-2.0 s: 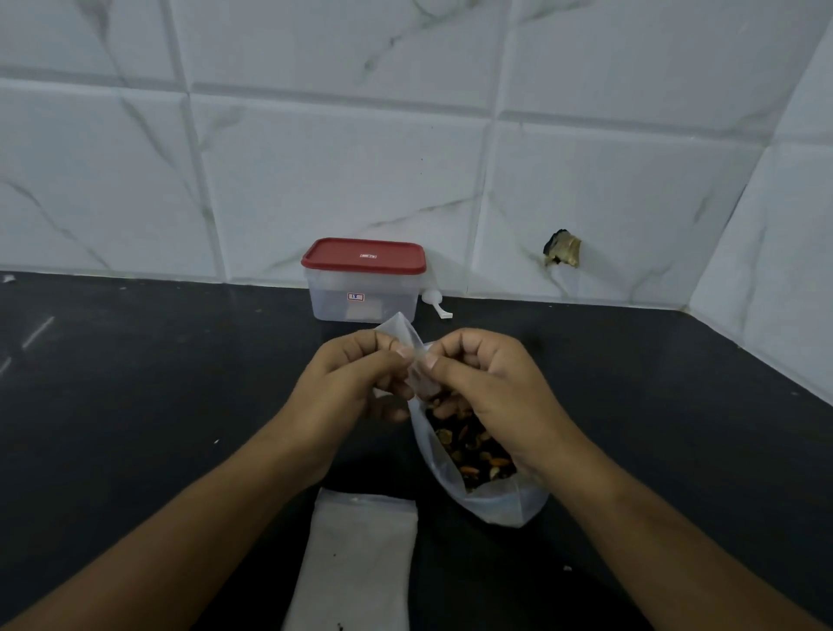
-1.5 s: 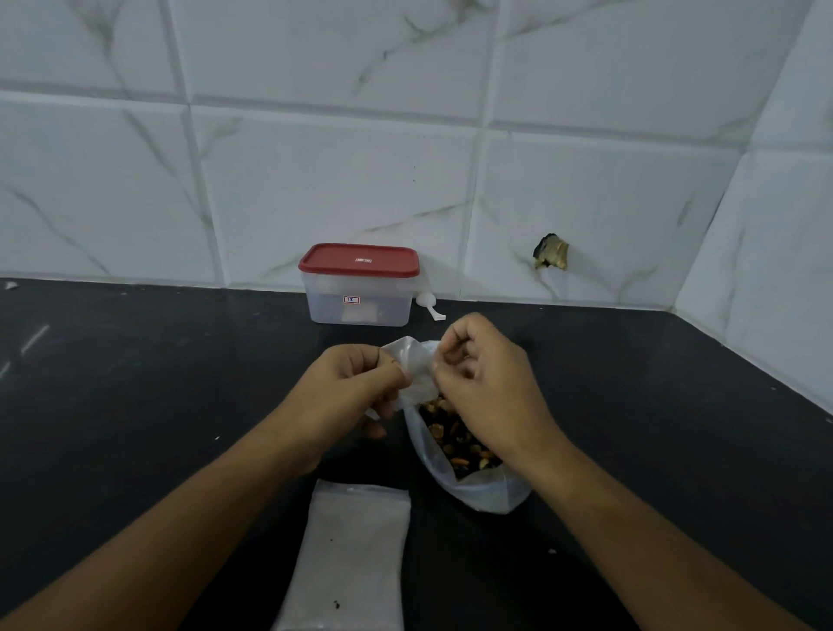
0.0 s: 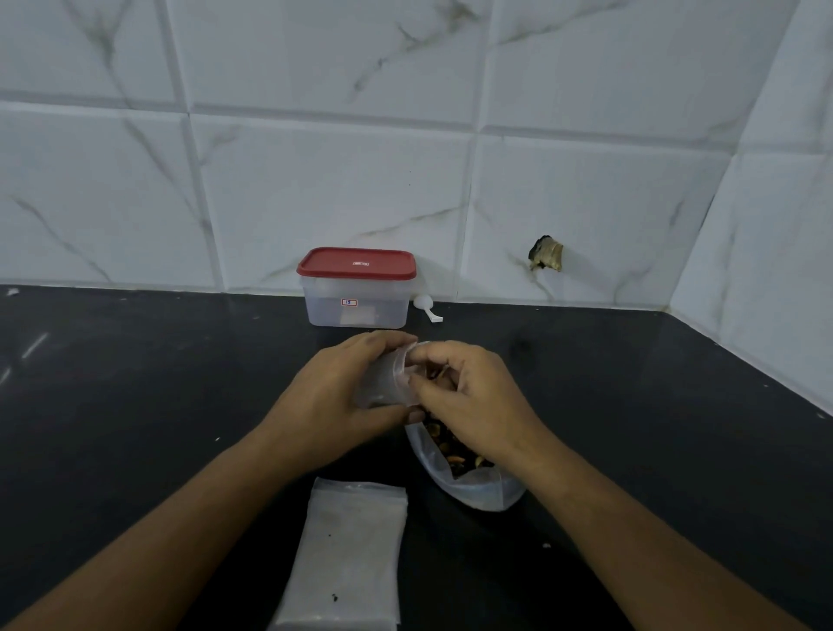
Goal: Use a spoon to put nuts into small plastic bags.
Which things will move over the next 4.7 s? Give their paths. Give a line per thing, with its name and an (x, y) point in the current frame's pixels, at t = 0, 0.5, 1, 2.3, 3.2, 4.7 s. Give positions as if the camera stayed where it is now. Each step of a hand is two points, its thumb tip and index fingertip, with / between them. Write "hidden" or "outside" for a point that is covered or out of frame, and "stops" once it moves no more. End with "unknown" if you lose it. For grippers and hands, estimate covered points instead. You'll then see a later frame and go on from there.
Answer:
small clear zip bag: (388, 379) (386, 373) (369, 357) (375, 361) (390, 380) (392, 386)
white plastic measuring spoon: (427, 308) (427, 308) (427, 308) (473, 280) (468, 365) (463, 370)
left hand: (424, 412)/(418, 336) (420, 395)/(412, 347) (401, 369)/(383, 333) (408, 373)/(393, 338) (416, 394)/(406, 357) (412, 399)/(408, 363)
right hand: (408, 373)/(394, 362) (415, 356)/(416, 363) (450, 314)/(450, 315) (492, 287)/(493, 284) (472, 367)/(461, 361) (465, 376)/(453, 366)

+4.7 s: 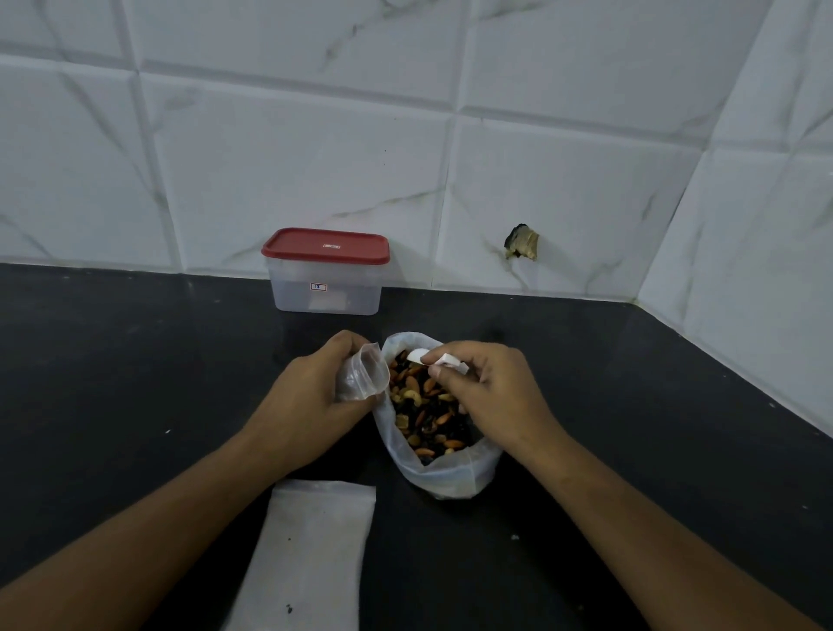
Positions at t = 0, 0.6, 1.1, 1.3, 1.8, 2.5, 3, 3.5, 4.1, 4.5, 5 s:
white plastic measuring spoon: (435, 359) (438, 358) (431, 358) (437, 359) (443, 362) (450, 349) (419, 343) (375, 385) (393, 356) (456, 343) (450, 361)
left hand: (381, 389)/(377, 351) (382, 387)/(380, 354) (380, 388)/(379, 354) (381, 389)/(380, 355) (384, 389)/(382, 352) (399, 388)/(379, 339) (403, 395)/(376, 352) (402, 393)/(386, 361) (395, 393)/(377, 353) (386, 384)/(372, 356) (379, 389)/(374, 358)
right hand: (437, 364)/(425, 354) (441, 361)/(427, 359) (435, 357)/(428, 362) (446, 349)/(443, 353) (451, 351)/(449, 351) (470, 343)/(464, 343) (445, 331)/(438, 333) (393, 389)/(371, 379) (415, 356)/(402, 356) (474, 333)/(471, 322) (456, 350)/(450, 345)

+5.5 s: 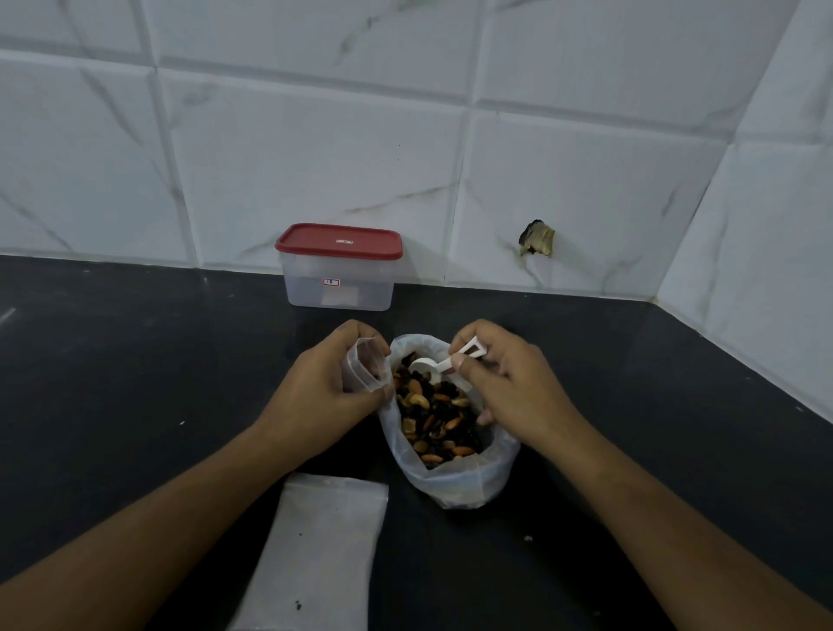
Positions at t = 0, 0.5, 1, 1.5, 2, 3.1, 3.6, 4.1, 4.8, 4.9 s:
small clear zip bag: (364, 367) (366, 366) (368, 367) (363, 368) (362, 363) (362, 358) (386, 333) (386, 334) (374, 340) (371, 349)
white plastic measuring spoon: (448, 362) (452, 362) (448, 335) (387, 368) (420, 333) (449, 356) (463, 357) stops
left hand: (392, 385)/(389, 352) (394, 384)/(388, 351) (403, 386)/(394, 347) (404, 386)/(395, 352) (397, 382)/(386, 345) (396, 362)/(382, 341) (417, 334)/(400, 320) (425, 333)/(410, 318) (408, 334)/(398, 311) (407, 344)/(394, 320)
right hand: (457, 354)/(450, 357) (470, 351)/(463, 352) (473, 329)/(465, 328) (414, 369)/(394, 364) (445, 335)/(433, 332) (454, 351)/(446, 352) (468, 349)/(461, 353) (465, 344)/(462, 347) (468, 351)/(460, 352) (466, 351)/(459, 351)

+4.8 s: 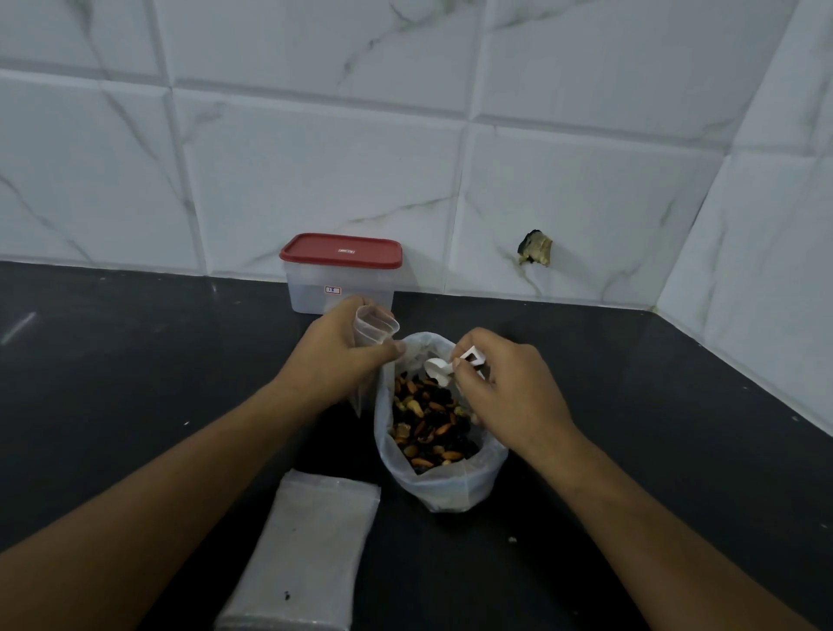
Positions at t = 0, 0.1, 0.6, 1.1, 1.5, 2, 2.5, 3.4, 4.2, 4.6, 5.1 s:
small clear zip bag: (370, 346) (367, 354) (365, 363) (364, 360) (360, 356) (367, 362) stops
white plastic measuring spoon: (454, 366) (455, 365) (428, 366) (429, 363) (438, 357) (395, 332) (339, 370) (435, 359) (439, 367) (438, 351) (343, 359)
left hand: (403, 341)/(393, 318) (401, 350)/(389, 327) (397, 371)/(386, 353) (393, 374)/(391, 355) (399, 363)/(382, 342) (408, 379)/(387, 345) (406, 381)/(391, 359) (392, 377)/(383, 357) (392, 378)/(383, 356) (396, 378)/(385, 355) (403, 379)/(387, 359)
right hand: (460, 358)/(452, 358) (459, 357)/(451, 358) (454, 357)/(442, 362) (461, 358)/(449, 364) (478, 351)/(466, 351) (456, 325)/(446, 328) (407, 379)/(382, 368) (467, 349)/(456, 346) (473, 358)/(465, 357) (480, 344)/(470, 342) (408, 372)/(390, 366)

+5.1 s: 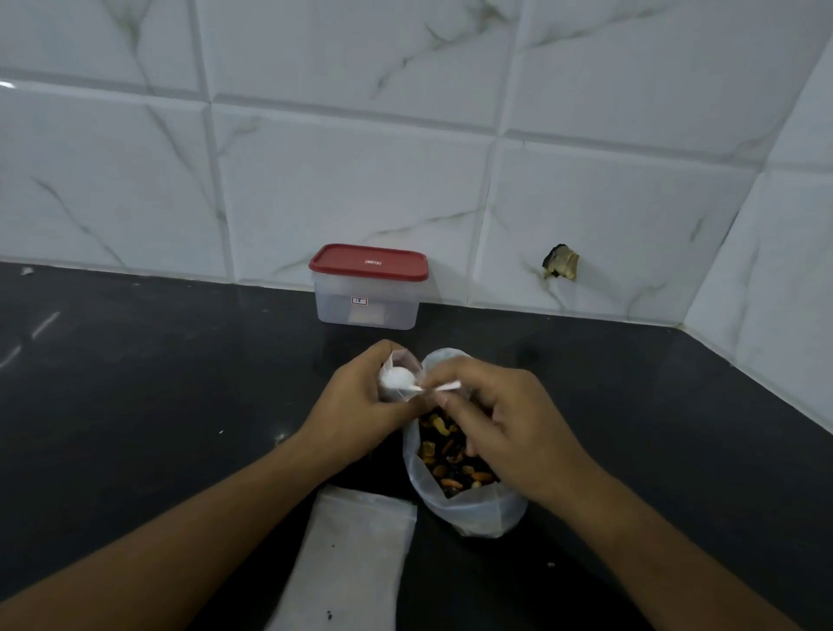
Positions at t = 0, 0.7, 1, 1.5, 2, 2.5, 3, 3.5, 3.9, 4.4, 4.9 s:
small clear zip bag: (398, 380) (402, 379) (392, 396) (373, 368) (354, 380) (382, 356) (386, 346) (388, 348) (425, 386) (468, 346) (464, 345)
white plastic measuring spoon: (419, 385) (485, 388) (488, 391) (474, 400) stops
left hand: (437, 394)/(420, 373) (446, 405)/(424, 360) (391, 333)/(421, 359) (363, 322)/(367, 336) (307, 299)/(329, 310) (376, 312)/(388, 331) (375, 312)/(386, 312) (372, 311)/(378, 313) (413, 351)/(422, 347) (422, 368)/(421, 373) (421, 364)/(420, 357)
right hand: (444, 388)/(425, 382) (502, 388)/(499, 387) (493, 378)/(498, 381) (417, 356)/(428, 345) (374, 358)/(372, 365) (411, 327)/(409, 330) (425, 388)/(430, 356) (434, 384)/(437, 362) (443, 361)/(436, 353) (491, 329)/(486, 331) (489, 329)/(485, 330)

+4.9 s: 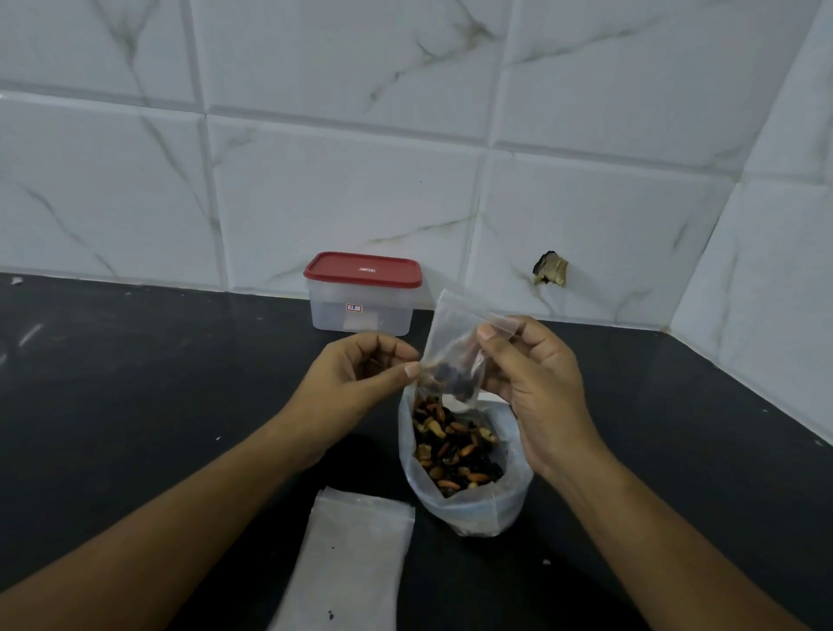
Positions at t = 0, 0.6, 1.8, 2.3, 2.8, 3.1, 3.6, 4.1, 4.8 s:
small clear zip bag: (458, 349) (426, 376) (429, 390) (421, 389) (430, 375) (443, 397) (445, 398) (426, 372) (415, 387)
left hand: (417, 368)/(415, 361) (395, 343)/(400, 345) (413, 356)/(419, 355) (414, 354)/(421, 351) (403, 344)/(400, 351) (417, 358)/(419, 365) (423, 360)/(423, 362) (397, 334)/(395, 347) (412, 354)/(390, 362)
right hand: (483, 333)/(479, 334) (455, 349)/(456, 346) (442, 360)/(440, 357) (445, 359)/(438, 351) (459, 345)/(461, 344) (442, 365)/(437, 357) (441, 363)/(440, 363) (459, 349)/(459, 349) (444, 359)/(453, 361)

